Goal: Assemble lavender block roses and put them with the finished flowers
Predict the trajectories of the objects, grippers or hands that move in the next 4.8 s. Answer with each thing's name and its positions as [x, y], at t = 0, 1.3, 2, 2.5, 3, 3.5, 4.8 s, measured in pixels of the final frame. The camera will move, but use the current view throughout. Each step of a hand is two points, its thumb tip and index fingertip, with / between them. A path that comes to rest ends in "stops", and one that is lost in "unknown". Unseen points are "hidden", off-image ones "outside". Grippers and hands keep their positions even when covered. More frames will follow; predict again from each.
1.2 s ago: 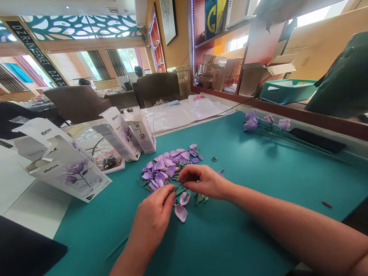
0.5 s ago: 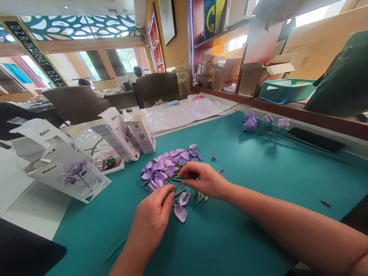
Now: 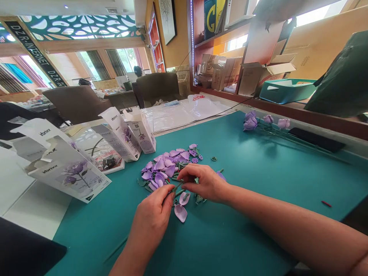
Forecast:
long green flower stem: [120, 245] [174, 196] [173, 196] [166, 194] [162, 189] [164, 189] [101, 252]
left hand: [172, 192]/[178, 188] [178, 194]/[180, 210] [181, 193]/[184, 201] [168, 189]/[167, 193] [165, 189]/[165, 192] [167, 189]/[167, 194] [164, 188]/[165, 195]
right hand: [184, 187]/[179, 183] [179, 199]/[176, 195] [174, 202]/[174, 199] [193, 160]/[189, 162] [190, 179]/[189, 182] [194, 169]/[190, 172] [192, 152]/[190, 154]

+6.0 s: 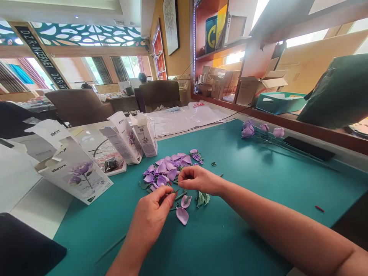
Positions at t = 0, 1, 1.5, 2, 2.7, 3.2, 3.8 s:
left hand: [176, 193]/[177, 199] [175, 192]/[175, 198] [173, 191]/[174, 190] [172, 190]/[173, 190] stops
right hand: [178, 186]/[181, 187] [176, 187]/[178, 190] [173, 189]/[174, 190] [183, 172]/[181, 177] [184, 176]/[182, 178] [183, 177]/[182, 179] [182, 178]/[182, 179]

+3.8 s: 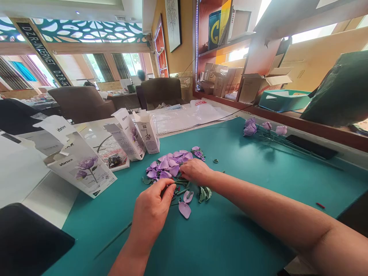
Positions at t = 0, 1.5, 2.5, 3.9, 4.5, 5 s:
long green flower stem: [119, 235] [130, 229] [128, 226] [126, 233] [127, 230] [123, 231]
right hand: [184, 174]/[184, 175] [180, 188]/[182, 183] [182, 193]/[170, 188] [185, 192]/[169, 185] [185, 196]/[168, 185] [191, 169]/[184, 168]

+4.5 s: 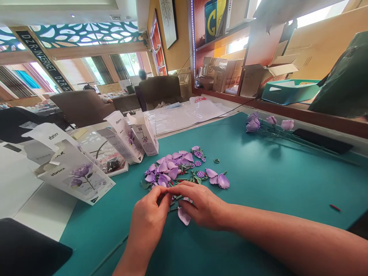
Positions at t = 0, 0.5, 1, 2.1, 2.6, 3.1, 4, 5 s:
long green flower stem: [119, 245] [114, 247] [110, 257] [103, 261] [94, 271] [154, 184] [152, 185] [145, 185]
left hand: [171, 191]/[173, 196] [169, 191]/[168, 198] [172, 190]/[170, 194] [165, 189]/[164, 193] [158, 186]/[157, 190] [156, 186]/[154, 191] [154, 185]/[152, 189] [146, 185]/[146, 189]
right hand: [183, 203]/[164, 193] [190, 173]/[182, 171] [192, 170]/[186, 172] [196, 177]/[190, 179] [193, 185]/[188, 189] [188, 201]/[181, 200] [209, 163]/[200, 159] [181, 186]/[166, 181]

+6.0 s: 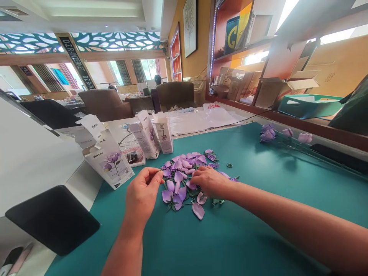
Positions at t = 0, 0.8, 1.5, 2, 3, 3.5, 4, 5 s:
right hand: [200, 184]/[190, 186] [200, 173]/[193, 175] [204, 165]/[200, 169] [202, 161]/[194, 161] [178, 173]/[173, 166] [199, 166]/[198, 167] unknown

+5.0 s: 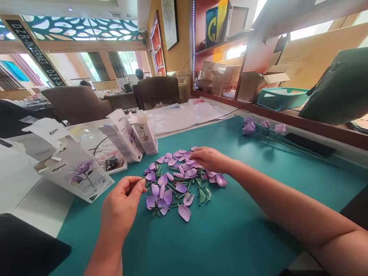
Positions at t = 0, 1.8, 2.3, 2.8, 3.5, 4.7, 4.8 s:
long green flower stem: [144, 179] hidden [106, 249] [112, 245] [119, 243] [98, 270] [94, 266]
small dark green ring piece: hidden hidden [179, 184] [179, 190] [181, 192] hidden hidden
right hand: [195, 160]/[189, 162] [222, 164]/[215, 164] [176, 188]/[177, 184] [176, 196]/[177, 191] [176, 200]/[177, 196] [88, 191]/[85, 195] [77, 192]/[74, 196]

